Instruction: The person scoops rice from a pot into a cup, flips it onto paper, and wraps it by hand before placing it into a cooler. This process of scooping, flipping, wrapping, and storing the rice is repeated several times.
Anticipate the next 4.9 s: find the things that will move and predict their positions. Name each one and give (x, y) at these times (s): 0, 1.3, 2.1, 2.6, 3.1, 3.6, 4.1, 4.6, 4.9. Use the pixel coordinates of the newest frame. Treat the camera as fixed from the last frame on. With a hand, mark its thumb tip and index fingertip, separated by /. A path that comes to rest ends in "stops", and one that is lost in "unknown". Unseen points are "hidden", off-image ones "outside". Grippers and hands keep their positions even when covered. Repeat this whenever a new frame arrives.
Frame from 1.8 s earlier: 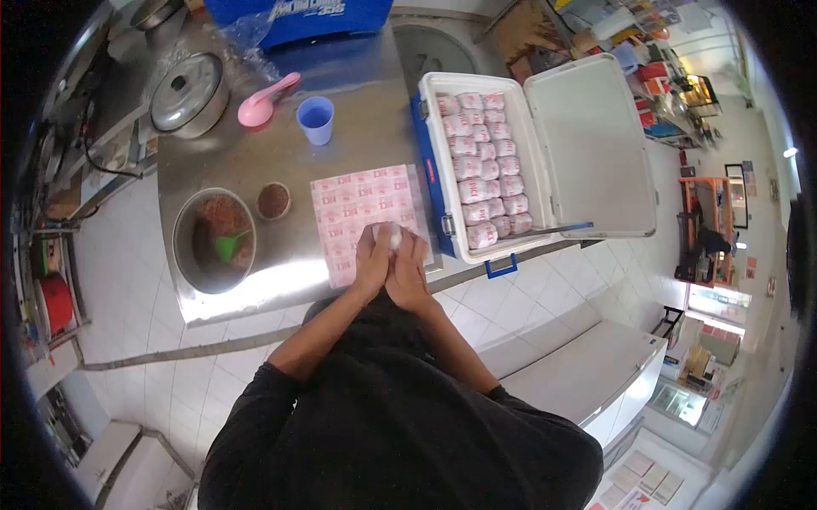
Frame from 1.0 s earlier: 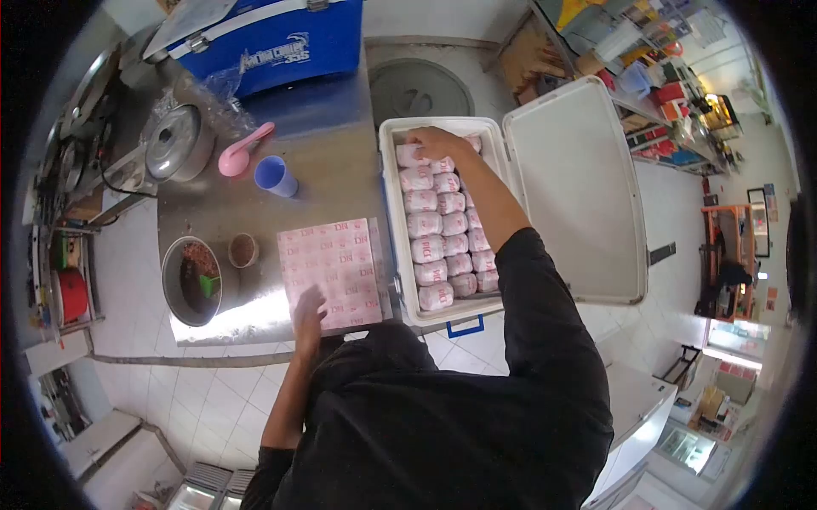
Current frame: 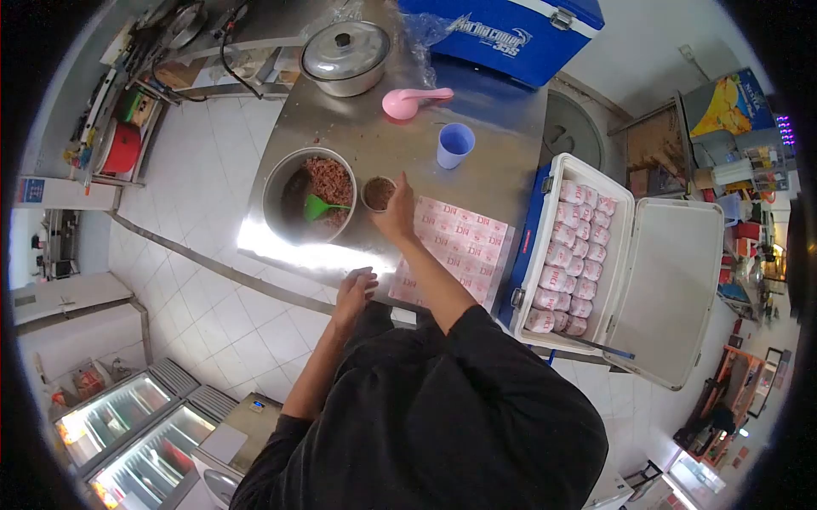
small white cup: (379, 194) (326, 292) (263, 219) (274, 232) (276, 231) (283, 242) (283, 238) (278, 238) (291, 237)
green rice paddle: (319, 207) (319, 207) (304, 209) (318, 171) (313, 197) (310, 219) (334, 224) (341, 217) (369, 224)
open metal rice pot: (309, 195) (309, 195) (309, 195) (312, 199) (313, 199) (317, 200) (319, 195) (315, 197) (335, 205)
molded red rice portion: (379, 194) hidden (450, 259) stops
left hand: (363, 271)/(371, 267) (331, 286)/(324, 277) (271, 216)/(269, 212) (283, 230)/(278, 225) (282, 227)/(278, 223) (283, 237)/(284, 233) (283, 230)/(284, 227) (278, 224)/(281, 227) (294, 228)/(289, 227)
right hand: (368, 210)/(406, 171) (424, 259)/(427, 254) (303, 211)/(310, 212) (303, 185)/(312, 186) (302, 215)/(312, 216) (301, 218)/(312, 217) (330, 217)/(334, 216) (338, 213)/(339, 211) (358, 218)/(362, 218)

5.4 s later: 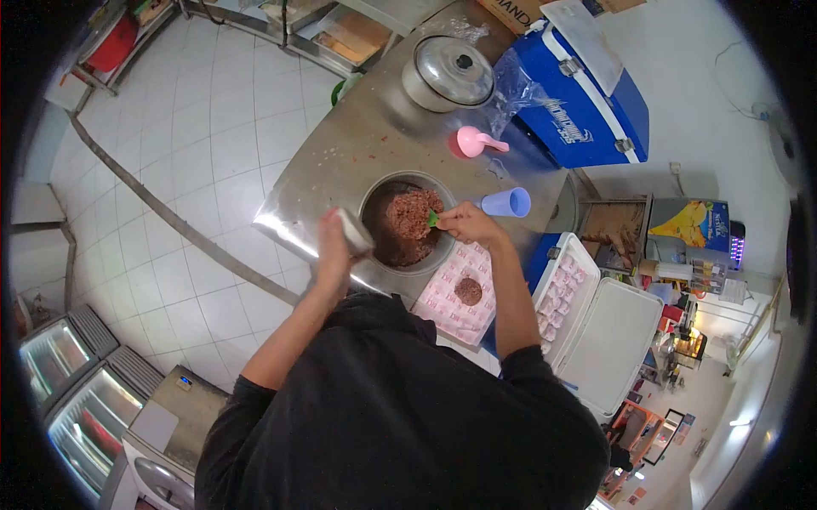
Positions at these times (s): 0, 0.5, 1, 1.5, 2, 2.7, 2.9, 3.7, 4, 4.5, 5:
small white cup: (352, 233) (403, 221) (403, 219) (402, 226) (380, 212) (509, 232) stops
green rice paddle: (431, 219) (409, 221) (419, 223) (402, 225) (406, 243) stops
molded red rice portion: hidden hidden hidden hidden (380, 212) (510, 231) stops
left hand: (333, 214)/(341, 210) (404, 203)/(416, 209) (398, 202)/(414, 206) (402, 210)/(415, 212) (370, 196)/(391, 196) (445, 307)/(438, 302) (455, 320)/(453, 312) (461, 308)/(461, 302) (484, 282)/(482, 277) (466, 314)/(477, 299) (468, 316)/(476, 298)
right hand: (438, 224)/(441, 232) (419, 259)/(431, 234) (443, 246)/(435, 253) (425, 253)/(425, 255) (406, 244)/(448, 208) (504, 235)/(537, 233) (509, 249)/(535, 242) (490, 324)/(494, 315) (492, 295)/(492, 295) (499, 281)/(500, 273) (499, 281)/(503, 271)

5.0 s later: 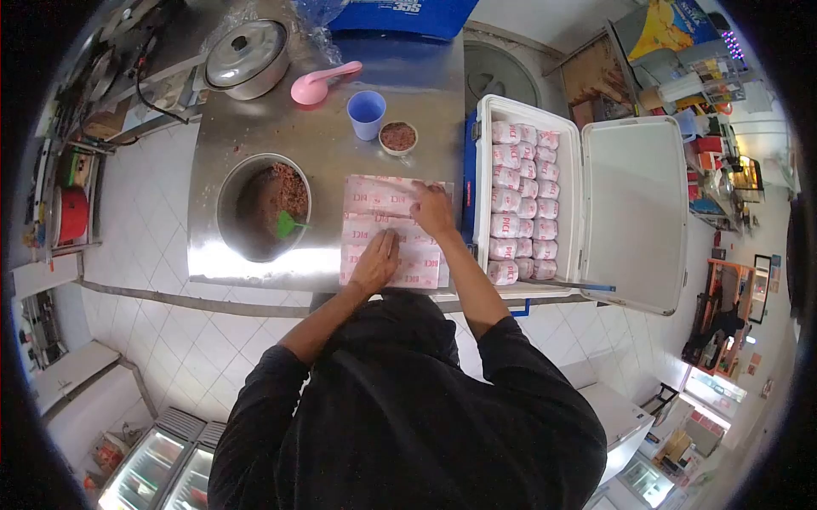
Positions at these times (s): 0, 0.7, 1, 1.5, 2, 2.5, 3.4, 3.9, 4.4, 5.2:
small white cup: (398, 138) (398, 138) (398, 138) (398, 138) (398, 138) (398, 138) (398, 138) (398, 138) (398, 202) (339, 257)
pink printed wrapping paper: (393, 223) (395, 227) (394, 229) (393, 222) (388, 229) (453, 239) (527, 271) (527, 260) stops
molded red rice portion: (398, 136) (398, 136) (398, 136) (398, 136) (398, 136) (398, 136) (398, 136) (398, 136) (397, 202) (391, 229)
left hand: (396, 260)/(393, 237) (388, 266)/(392, 253) (371, 251)/(376, 236) (375, 227)/(378, 219) (381, 248)/(380, 226) (448, 218)/(450, 229) (440, 229)/(435, 225) (358, 247)/(359, 245) (366, 212)/(386, 217) (343, 260)/(329, 240)
right hand: (416, 202)/(416, 188) (401, 253)/(400, 241) (412, 249)/(415, 240) (414, 229)/(414, 217) (380, 233)/(403, 216) (455, 252)/(471, 227) (528, 273)/(526, 262) (432, 163)/(456, 137) (386, 221)/(422, 177) (397, 248)/(400, 242)

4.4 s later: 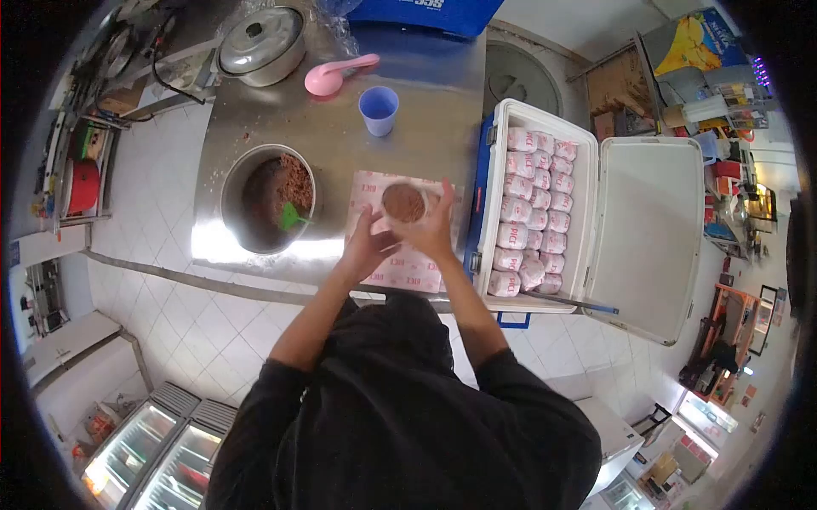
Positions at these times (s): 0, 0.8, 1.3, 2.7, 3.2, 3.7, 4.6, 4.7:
small white cup: (403, 204) (339, 255) (219, 228) (250, 251) (256, 256) (229, 240) (274, 203) (280, 204)
green rice paddle: (291, 217) (291, 217) (280, 218) (260, 224) (290, 226) (288, 189) (290, 200) (277, 204)
molded red rice portion: (403, 203) (396, 230) stops
left hand: (370, 211)/(391, 218) (342, 259)/(330, 237) (209, 222)/(213, 214) (245, 247)/(242, 243) (247, 250)/(249, 240) (198, 236)/(211, 227) (248, 198)/(264, 188) (253, 198)/(269, 189)
right hand: (389, 222)/(430, 180) (397, 253)/(401, 246) (283, 214)/(289, 216) (263, 234)/(266, 223) (290, 225)/(293, 226) (283, 193)/(290, 193) (296, 219)/(302, 211) (289, 232)/(291, 211)

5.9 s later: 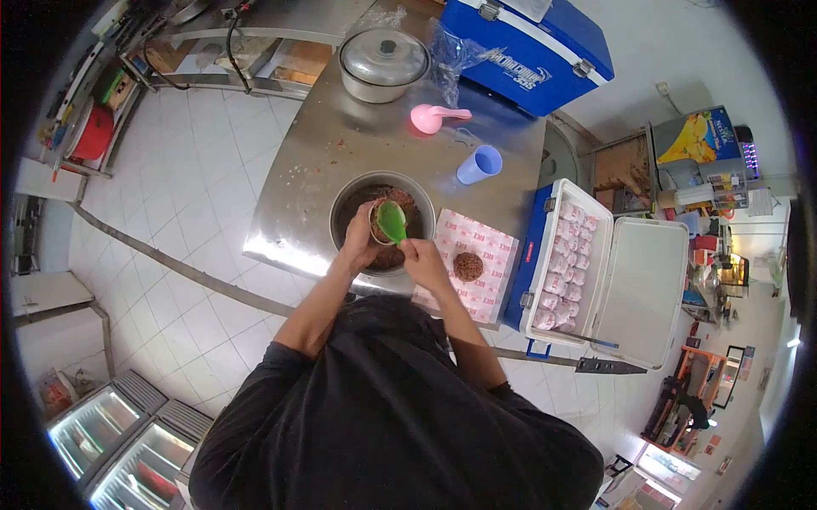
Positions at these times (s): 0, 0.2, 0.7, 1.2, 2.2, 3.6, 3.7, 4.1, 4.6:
small white cup: (384, 223) (383, 225) (384, 224) (371, 212) (351, 216) (426, 200) stops
green rice paddle: (392, 223) (409, 220) (395, 223) (407, 203) (371, 223) stops
left hand: (370, 205)/(387, 203) (367, 204)/(384, 202) (367, 207)/(381, 205) (349, 200)/(368, 196) (323, 202)/(346, 197) (269, 239)/(272, 241) (275, 234)/(276, 230) (370, 228)/(368, 209) (446, 298)/(451, 284)
right hand: (403, 243)/(405, 250) (429, 233)/(434, 243) (408, 236)/(412, 246) (421, 225)/(424, 229) (373, 238)/(410, 191) (426, 161)/(434, 154) (416, 175)/(422, 173) (386, 244)/(386, 233) (473, 300)/(476, 290)

